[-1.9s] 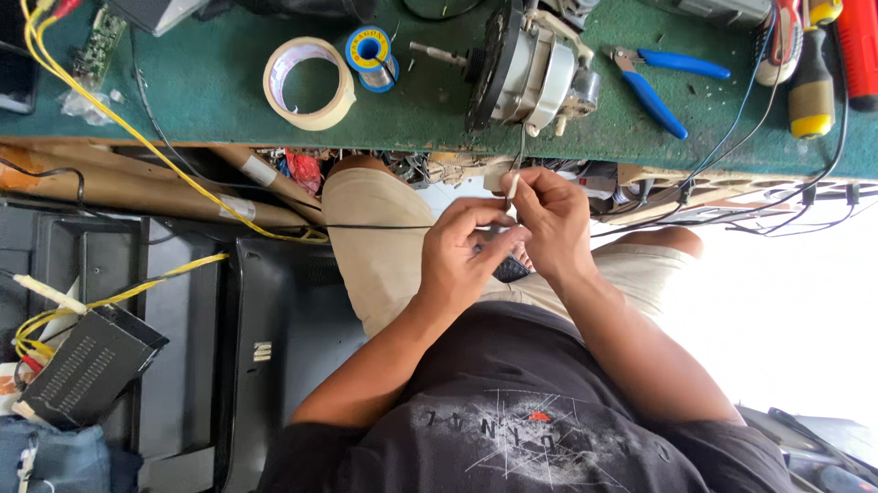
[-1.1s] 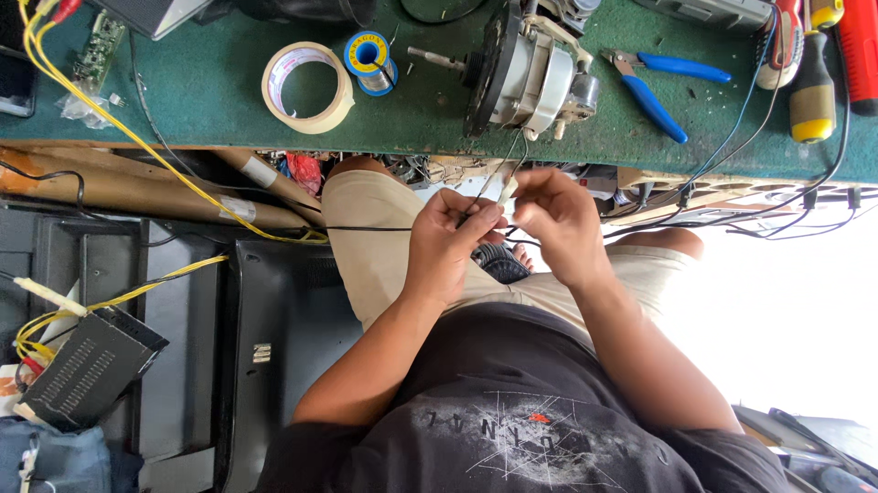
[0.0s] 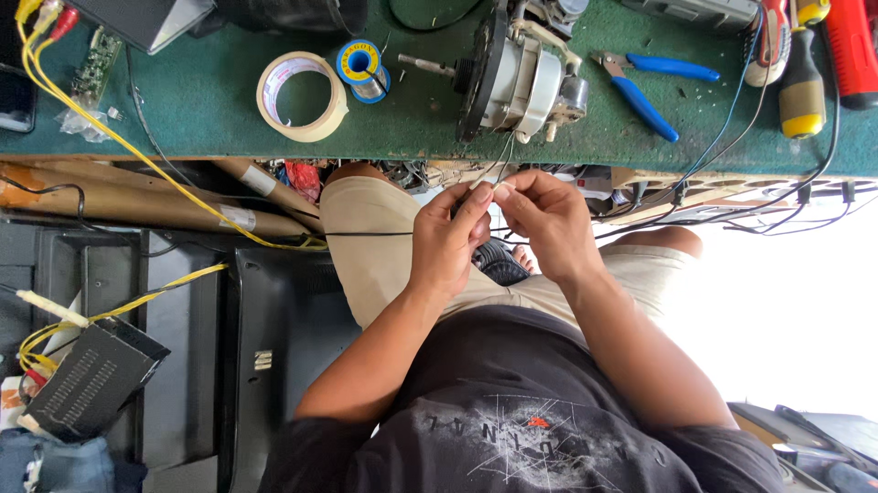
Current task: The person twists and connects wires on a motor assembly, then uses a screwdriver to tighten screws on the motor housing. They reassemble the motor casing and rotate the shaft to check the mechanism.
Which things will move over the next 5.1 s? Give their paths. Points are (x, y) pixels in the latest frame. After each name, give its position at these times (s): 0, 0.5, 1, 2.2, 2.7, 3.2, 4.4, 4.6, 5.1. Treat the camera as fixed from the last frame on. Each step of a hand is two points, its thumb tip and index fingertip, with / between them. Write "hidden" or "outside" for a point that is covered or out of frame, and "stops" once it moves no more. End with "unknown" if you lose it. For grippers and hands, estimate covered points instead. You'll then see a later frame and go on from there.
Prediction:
small black capacitor with wire leads: (460, 210) (461, 212) (463, 223) (468, 218) (474, 227) (471, 227) (485, 218) (494, 212) (497, 219)
left hand: (489, 198)/(491, 190) (491, 197)/(491, 192) (490, 207)/(491, 199) (499, 213)/(485, 209) (501, 215)/(503, 200) (491, 215)/(487, 213) (503, 182)/(503, 181) (502, 172)/(507, 176) (506, 178)/(510, 181)
right hand: (500, 194)/(499, 200) (504, 191)/(520, 195) (503, 193)/(494, 202) (519, 203)/(514, 199) (517, 197)/(511, 203) (504, 199)/(511, 196) (518, 189)/(523, 194) (521, 187)/(522, 192) (525, 186)/(521, 191)

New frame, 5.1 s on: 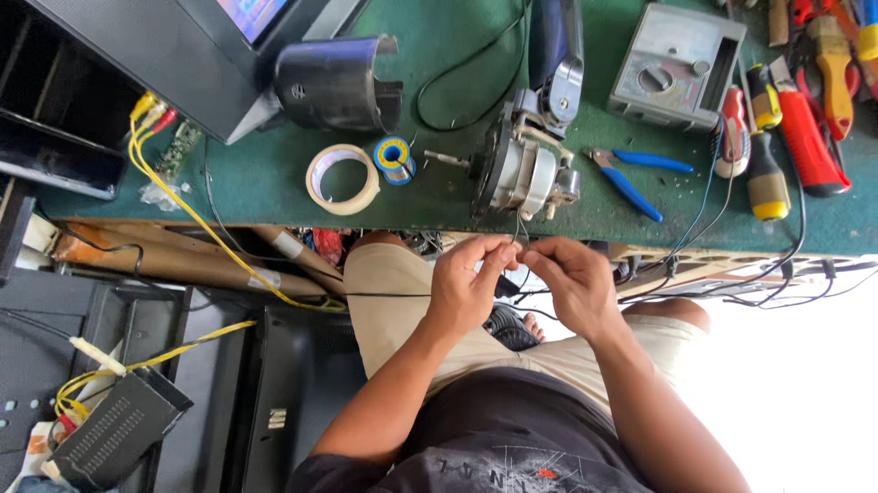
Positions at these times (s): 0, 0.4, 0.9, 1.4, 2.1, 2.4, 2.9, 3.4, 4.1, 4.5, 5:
small black capacitor with wire leads: (505, 286) (504, 288) (501, 294) (514, 286) (546, 283) (561, 296) (574, 282) (601, 203) (582, 206) (576, 195) (564, 160)
small piece of masking tape: hidden hidden (532, 258) (533, 259) (541, 260) (561, 240) (570, 230) (570, 199) hidden hidden hidden
left hand: (513, 251)/(517, 254) (518, 258)/(517, 261) (519, 266)/(513, 254) (519, 265)/(512, 257) (517, 266)/(513, 253) (528, 274)/(521, 256) (554, 283)/(551, 260) (521, 261)/(522, 246) (573, 234)/(554, 169) (550, 184)/(553, 186) (539, 206)/(548, 137)
right hand: (529, 258)/(527, 263) (530, 261)/(531, 268) (533, 268)/(532, 273) (530, 273)/(535, 270) (549, 306)/(559, 285) (573, 288)/(581, 277) (567, 304)/(589, 257) (587, 229)/(602, 196) (593, 226)/(604, 202) (578, 219)/(590, 211) (563, 177)/(579, 167)

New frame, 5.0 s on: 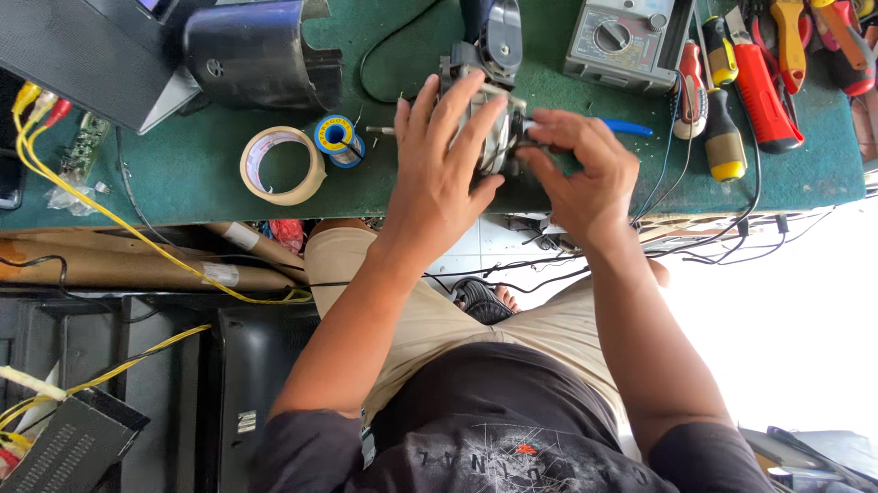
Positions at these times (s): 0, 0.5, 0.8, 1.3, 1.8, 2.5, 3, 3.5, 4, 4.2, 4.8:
long screwdriver with black and yellow handle: (723, 134) (723, 134) (723, 134) (723, 134) (805, 167) (623, 319) (586, 325) (613, 352) (659, 368) (664, 380) (643, 381)
small black capacitor with wire leads: (521, 130) (539, 105) (549, 104) (557, 133) (557, 133) (557, 133) (557, 133) (557, 133) (558, 117) (558, 111) (559, 89)
fan motor assembly: (483, 130) (492, 103) stops
left hand: (499, 182)/(501, 107) (441, 159)/(441, 135) (392, 153)/(394, 123) (388, 155)/(397, 149) (385, 164)/(396, 158) (379, 194)/(366, 174) (358, 223)/(341, 200) (448, 233)/(432, 194) (630, 132)/(612, 105) (572, 149)/(575, 142) (533, 102)/(578, 99)
right hand: (521, 149)/(536, 139) (540, 124)/(545, 109) (556, 119)/(567, 98) (652, 151)/(652, 120) (802, 182)/(829, 176) (597, 328)/(598, 300) (563, 344)/(563, 310) (592, 362)/(581, 333) (677, 327)/(657, 313) (687, 336)/(666, 322) (653, 331)/(626, 311)

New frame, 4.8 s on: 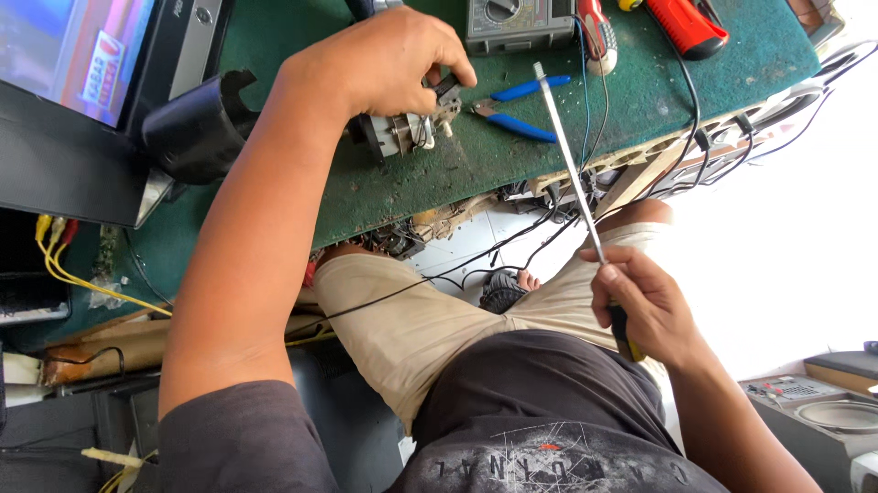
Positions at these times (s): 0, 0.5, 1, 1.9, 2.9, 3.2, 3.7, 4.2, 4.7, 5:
long screwdriver with black and yellow handle: (626, 329) (613, 362) (583, 367) (580, 372) (575, 362) (567, 365) (567, 329) (556, 251) (558, 243) (549, 264)
left hand: (427, 104)/(469, 87) (437, 101)/(467, 96) (448, 109)/(467, 87) (459, 108)/(467, 91) (416, 107)/(407, 75) (415, 107)/(411, 70) (432, 96)/(429, 107) (442, 92)/(449, 102) (440, 110)/(445, 121) (447, 103)/(460, 109)
right hand: (610, 277)/(585, 265) (574, 291)/(544, 278) (543, 285)/(514, 273) (536, 280)/(505, 271) (534, 268)/(522, 290) (519, 272)/(521, 290) (541, 253)/(524, 271) (561, 240)/(541, 255) (556, 237)/(554, 245) (537, 241)/(521, 252)

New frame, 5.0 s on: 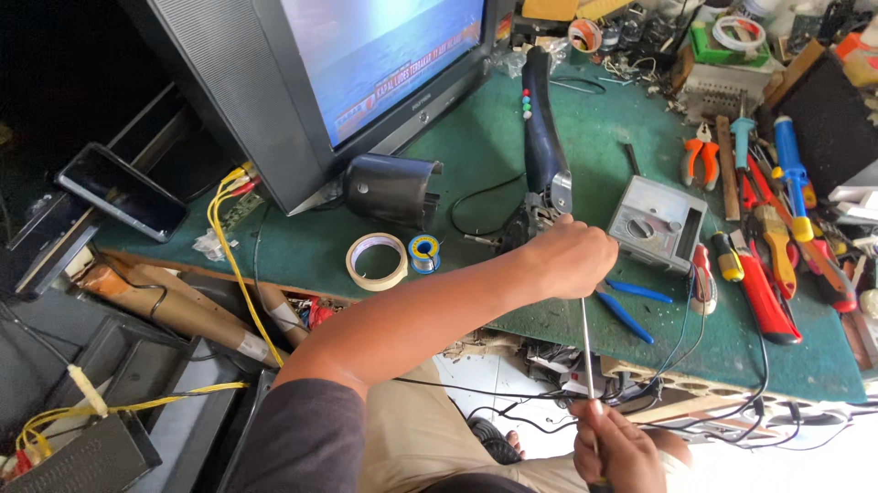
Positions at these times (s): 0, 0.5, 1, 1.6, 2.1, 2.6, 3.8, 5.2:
long screwdriver with black and yellow handle: (597, 438) outside outside outside outside outside outside outside
left hand: (582, 267)/(589, 276) (589, 262)/(572, 264) (586, 267)/(582, 268) (580, 235)/(601, 248) (581, 249)/(593, 256) (586, 243)/(598, 258) (577, 269)/(591, 265) (576, 271)/(575, 270)
right hand: (596, 411)/(574, 413) (595, 399)/(585, 383) (599, 406)/(591, 389) (606, 397)/(596, 390) (605, 395)/(596, 392) (605, 398)/(581, 396) (597, 370)/(586, 389) (588, 366)/(597, 380)

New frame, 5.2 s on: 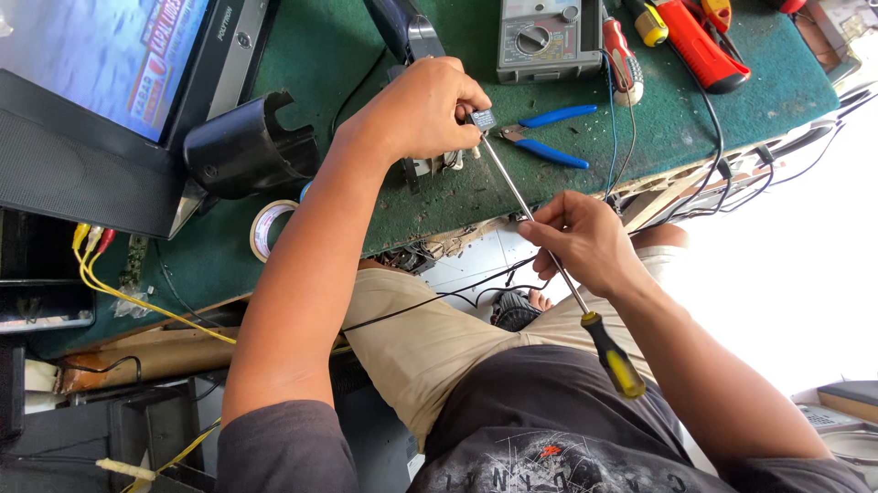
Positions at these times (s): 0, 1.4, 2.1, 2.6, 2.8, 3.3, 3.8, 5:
long screwdriver with black and yellow handle: (613, 356) (616, 328) (524, 271) (492, 270) (498, 269) (525, 261) (524, 261) (578, 352)
small black capacitor with wire leads: (481, 119) hidden (454, 114) (467, 124) (474, 120) (480, 123) (478, 128) (475, 119)
left hand: (470, 136)/(467, 136) (486, 146)/(519, 135) (461, 143)/(473, 105) (466, 146)/(488, 137) (468, 137)/(489, 128) (470, 140)/(488, 122) (467, 139)/(492, 121) (462, 132)/(488, 108)
right hand: (522, 231)/(536, 240) (550, 207)/(556, 211) (467, 152)/(467, 140) (492, 143)/(497, 142) (492, 139)/(494, 140) (492, 139)/(491, 144) (492, 138)/(505, 149) (615, 246)/(582, 243)

